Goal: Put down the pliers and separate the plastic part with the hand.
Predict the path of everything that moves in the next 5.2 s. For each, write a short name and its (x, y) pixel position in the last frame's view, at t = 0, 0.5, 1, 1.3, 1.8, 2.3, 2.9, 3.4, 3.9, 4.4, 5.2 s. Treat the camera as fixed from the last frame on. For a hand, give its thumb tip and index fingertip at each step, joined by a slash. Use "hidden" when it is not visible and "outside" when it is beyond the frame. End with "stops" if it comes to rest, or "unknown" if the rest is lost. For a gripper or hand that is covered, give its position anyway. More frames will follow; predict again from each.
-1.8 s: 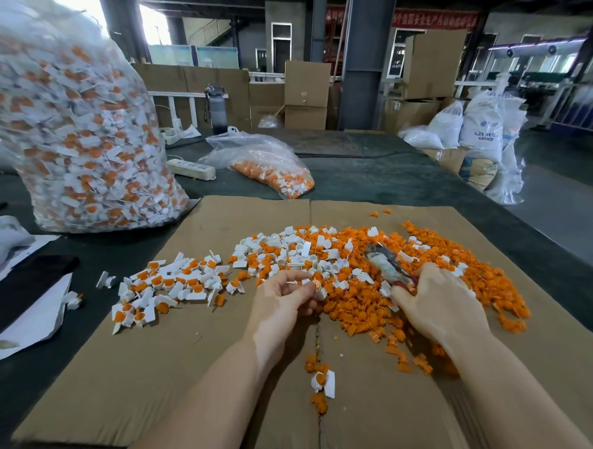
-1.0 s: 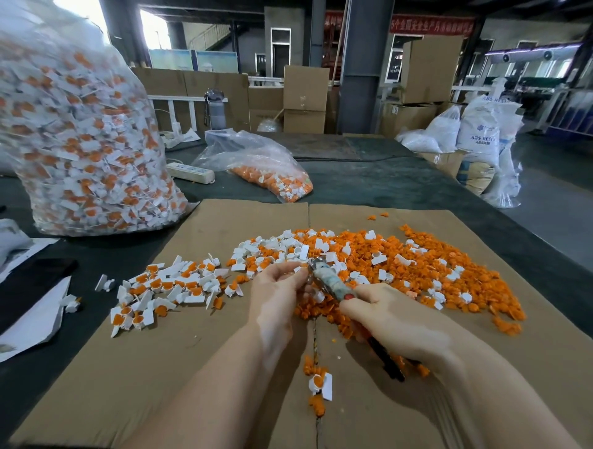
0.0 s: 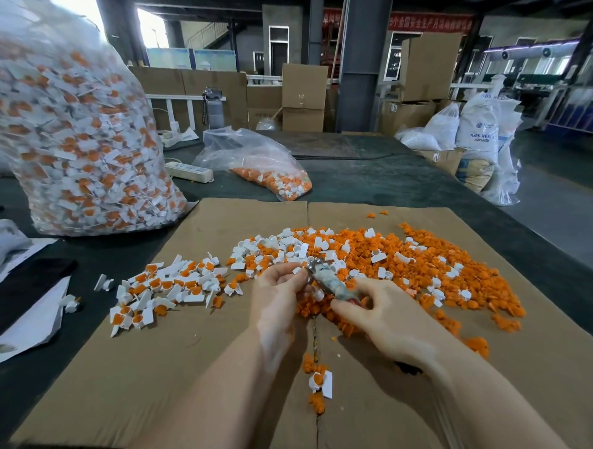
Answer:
red and black pliers with wrapped head: (347, 295) (402, 287) (403, 293) stops
small white and orange plastic part: (302, 269) (298, 284) (307, 292) (308, 293) (309, 296) (226, 286) hidden hidden hidden hidden hidden
left hand: (304, 270)/(303, 264) (299, 282)/(302, 275) (313, 308)/(316, 281) (315, 306)/(315, 283) (313, 295)/(318, 282) (221, 289)/(227, 276) (268, 267)/(267, 263) (286, 277)/(290, 268) (281, 263)/(287, 260) (306, 286)/(309, 281) (318, 295)/(323, 294)
right hand: (326, 295)/(346, 305) (381, 288)/(410, 280) (314, 298)/(311, 295) (326, 298)/(319, 290) (317, 297)/(316, 292) (317, 298)/(315, 296) (319, 296)/(314, 289) (328, 291)/(321, 287) (337, 285)/(330, 284) (332, 287)/(327, 278) (321, 297)/(323, 298)

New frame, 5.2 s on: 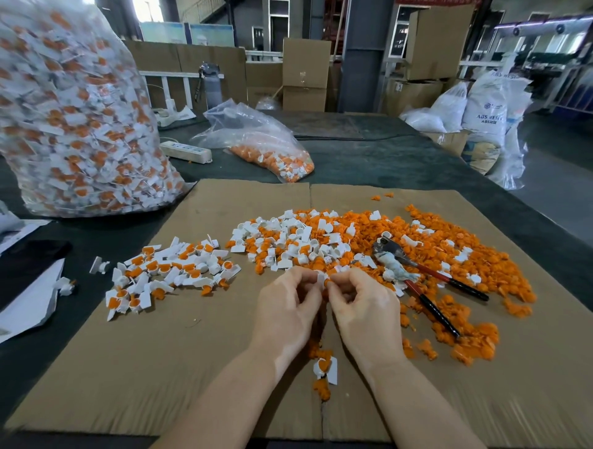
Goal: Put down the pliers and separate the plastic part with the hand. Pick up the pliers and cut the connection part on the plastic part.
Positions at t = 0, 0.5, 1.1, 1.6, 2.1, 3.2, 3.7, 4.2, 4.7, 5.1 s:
red and black pliers with wrapped head: (411, 279) (411, 279) (411, 279) (411, 279) (412, 275) (347, 275) (349, 277) (406, 271) stops
small white and orange plastic part: (322, 278) (315, 278) (314, 276) (317, 277) (318, 276) (301, 248) (302, 253) (305, 268) (313, 273) (316, 277)
left hand: (323, 279)/(328, 278) (309, 277)/(320, 264) (317, 281)/(319, 265) (319, 278)/(317, 267) (318, 276)/(316, 265) (301, 248)/(297, 243) (303, 253)/(299, 246) (307, 265)/(313, 256) (310, 275)/(316, 260) (322, 285)/(322, 262)
right hand: (326, 281)/(328, 282) (323, 284)/(317, 265) (320, 281)/(313, 266) (328, 271)/(331, 257) (394, 281)/(424, 277) (336, 279)/(347, 300) (330, 278)/(349, 298) (382, 267)/(413, 265) (323, 282)/(319, 279) (332, 283)/(326, 274)

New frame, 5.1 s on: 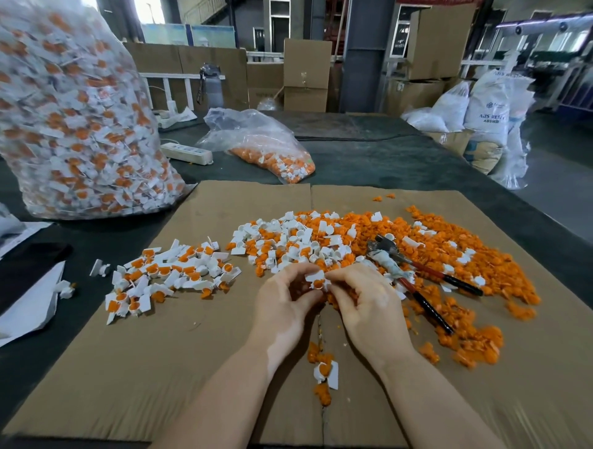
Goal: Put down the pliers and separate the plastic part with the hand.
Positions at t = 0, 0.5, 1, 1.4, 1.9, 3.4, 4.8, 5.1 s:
small white and orange plastic part: (316, 280) (318, 284) (227, 264) hidden hidden hidden hidden hidden
left hand: (323, 288)/(323, 265) (326, 287)/(335, 269) (228, 260)/(226, 248) (259, 259)/(265, 248) (317, 275)/(323, 264) (314, 280)/(315, 262) (342, 273)/(340, 262) (337, 273)/(338, 270)
right hand: (333, 285)/(327, 277) (329, 282)/(325, 279) (331, 280)/(329, 278) (332, 283)/(330, 282) (324, 290)/(317, 272) (343, 303)/(341, 296) (357, 270)/(355, 266) (354, 270)/(351, 266)

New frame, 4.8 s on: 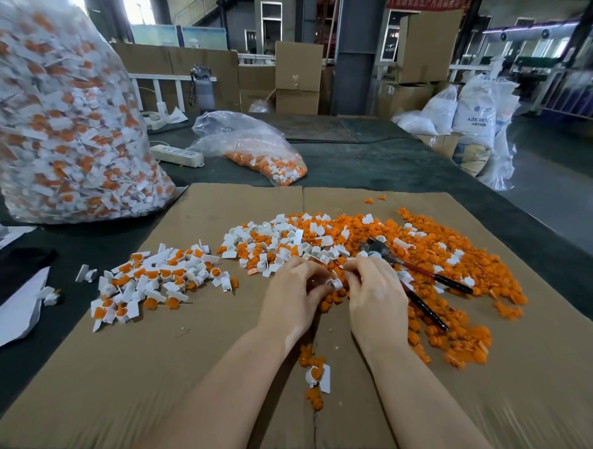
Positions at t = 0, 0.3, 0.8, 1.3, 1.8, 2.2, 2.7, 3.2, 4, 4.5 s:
left hand: (334, 276)/(332, 264) (329, 276)/(330, 273) (331, 277)/(332, 271) (318, 271)/(323, 272) (310, 266)/(316, 260) (312, 275)/(315, 253) (313, 275)/(320, 260) (316, 276)/(317, 264) (311, 278)/(316, 263) (316, 279)/(321, 265)
right hand: (349, 272)/(347, 269) (345, 273)/(342, 268) (347, 272)/(343, 270) (343, 275)/(339, 273) (340, 277)/(337, 272) (337, 277)/(334, 273) (333, 275)/(329, 270) (329, 276)/(331, 277) (333, 274)/(330, 275) (325, 282)/(319, 268)

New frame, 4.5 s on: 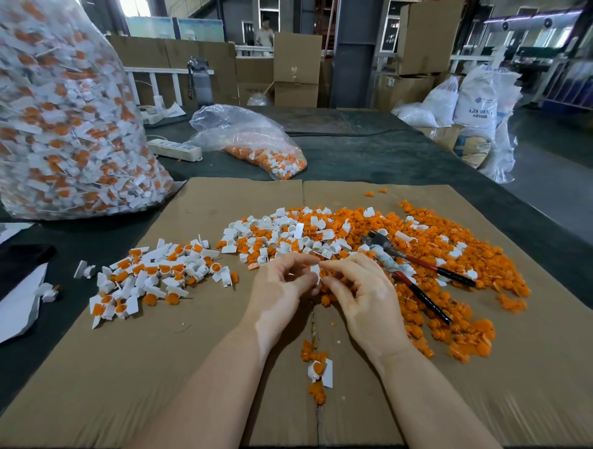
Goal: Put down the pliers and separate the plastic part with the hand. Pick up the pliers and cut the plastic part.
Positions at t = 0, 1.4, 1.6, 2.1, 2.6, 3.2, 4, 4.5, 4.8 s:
red and black pliers with wrapped head: (402, 268) (391, 249) (353, 258) (343, 274) (342, 274) (339, 275) (342, 278) stops
small white and orange plastic part: (317, 271) (309, 258) (307, 256) (303, 254) (302, 253) (300, 254) stops
left hand: (317, 272)/(322, 258) (310, 258)/(308, 252) (306, 255)/(304, 249) (304, 254)/(300, 248) (303, 256)/(301, 249) (301, 257)/(299, 249) (301, 259)/(299, 251) (303, 259)/(302, 253) (298, 259)/(298, 252)
right hand: (326, 276)/(321, 262) (377, 246)/(400, 254) (344, 258)/(360, 284) (335, 274)/(353, 297) (334, 276)/(350, 301) (325, 269)/(343, 299) (322, 274)/(346, 291) (323, 276)/(351, 292) (318, 277)/(347, 291)

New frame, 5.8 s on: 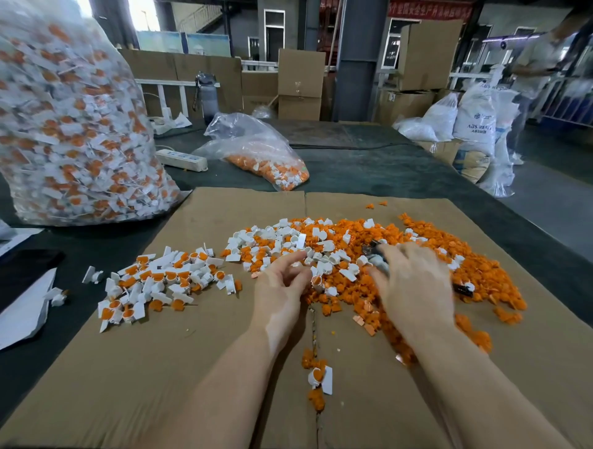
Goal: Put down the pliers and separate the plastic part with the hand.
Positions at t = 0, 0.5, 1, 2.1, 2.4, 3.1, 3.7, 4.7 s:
small white and orange plastic part: (309, 268) (327, 277) (325, 282) hidden hidden hidden hidden hidden
left hand: (310, 267)/(311, 248) (331, 290)/(330, 266) (329, 291)/(329, 270) (229, 266)/(230, 261) (257, 266)/(255, 252) (323, 270)/(325, 257) (314, 273)/(317, 264) (319, 281)/(319, 280)
right hand: (365, 262)/(378, 245) (336, 287)/(334, 279) (332, 289)/(330, 285) (340, 289)/(336, 287) (335, 295)/(333, 296) (342, 306)/(337, 292) (335, 288)/(334, 280) (334, 285)/(333, 282)

